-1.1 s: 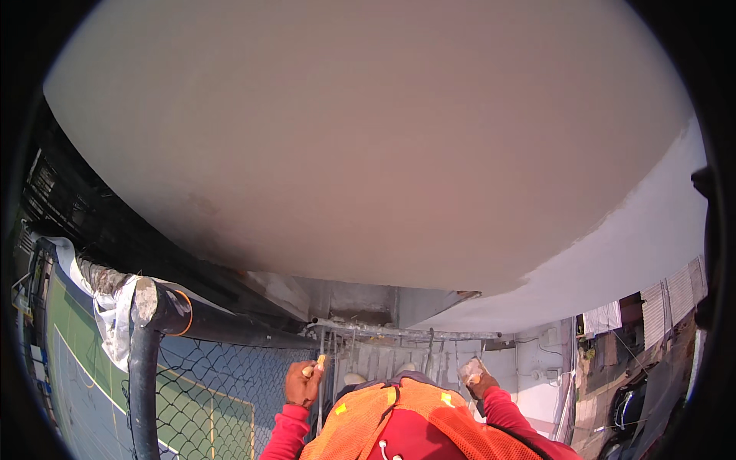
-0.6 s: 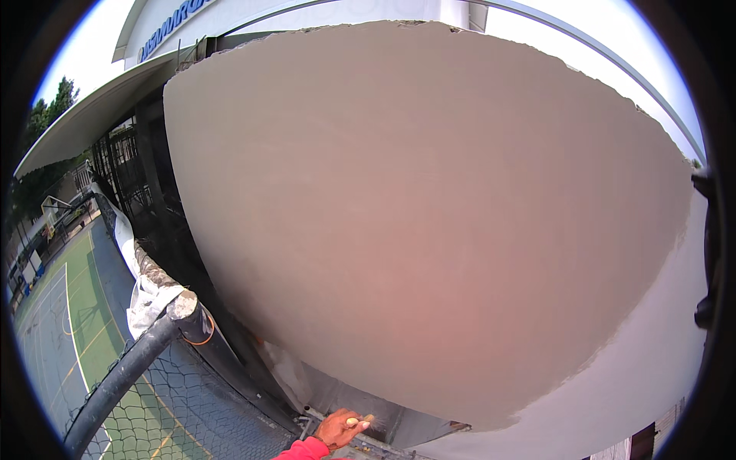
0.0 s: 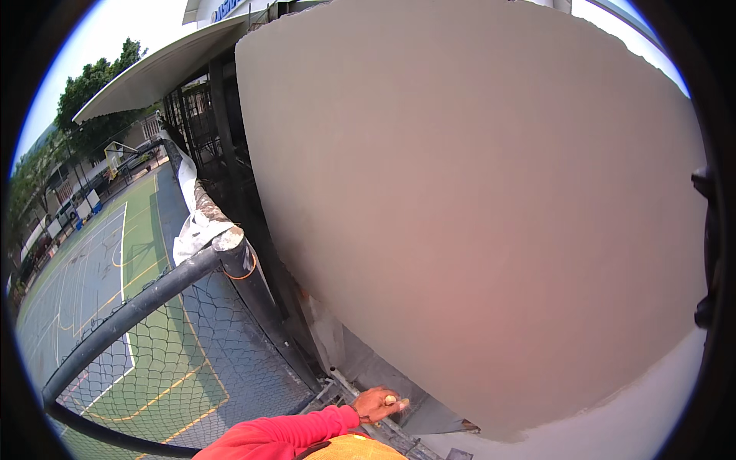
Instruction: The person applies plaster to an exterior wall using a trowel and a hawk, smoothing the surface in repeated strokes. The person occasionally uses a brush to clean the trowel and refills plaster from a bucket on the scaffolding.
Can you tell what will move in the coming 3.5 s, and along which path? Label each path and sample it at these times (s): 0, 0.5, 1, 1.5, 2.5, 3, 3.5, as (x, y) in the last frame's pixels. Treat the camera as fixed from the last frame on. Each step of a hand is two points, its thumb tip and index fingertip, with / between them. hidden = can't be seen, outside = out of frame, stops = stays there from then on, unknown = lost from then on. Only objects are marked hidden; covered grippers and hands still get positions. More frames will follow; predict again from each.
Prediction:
yellow-handled paintbrush: (397, 401) (458, 454) outside outside outside outside outside
rectangular steel trowel with wooden handle: (459, 455) (460, 455) outside outside outside outside outside
left hand: (404, 406)/(397, 403) (448, 458)/(450, 452) outside outside outside outside outside
right hand: (440, 428)/(453, 427) (446, 445)/(453, 446) outside outside outside outside outside

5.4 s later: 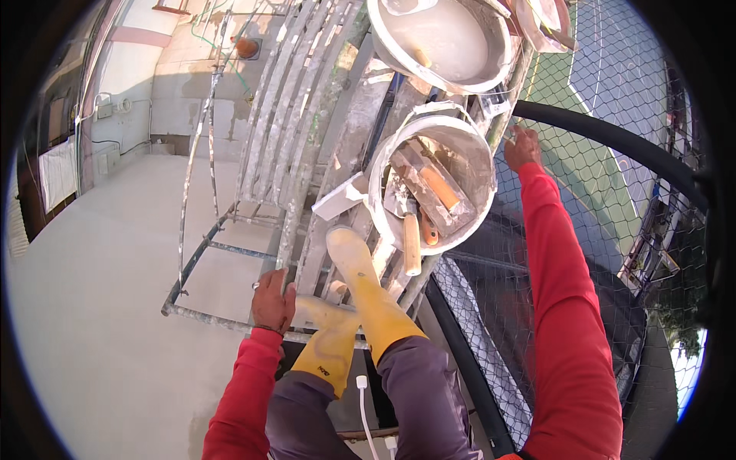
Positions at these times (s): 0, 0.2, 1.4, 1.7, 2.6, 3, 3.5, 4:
white float with black handle: (340, 197) (340, 197) (438, 211) (436, 204) (443, 173) (458, 187) stops
small orange-handled scraper: (427, 227) (427, 227) (427, 227) (427, 227) (427, 227) (434, 209) (451, 252) (435, 283)
left hand: (284, 310)/(276, 293) (315, 241)/(306, 214) (327, 323)/(318, 310) (286, 402)/(275, 394) (277, 409)/(275, 400) (271, 406)/(267, 396) (283, 400)/(278, 388) (286, 392)/(280, 380)
right hand: (506, 144)/(510, 133) (504, 110)/(506, 95) (466, 267)/(461, 250) (453, 304)/(451, 287) (470, 219)/(478, 195) (425, 231)/(435, 224) (461, 265)/(465, 258) (448, 302)/(440, 308)

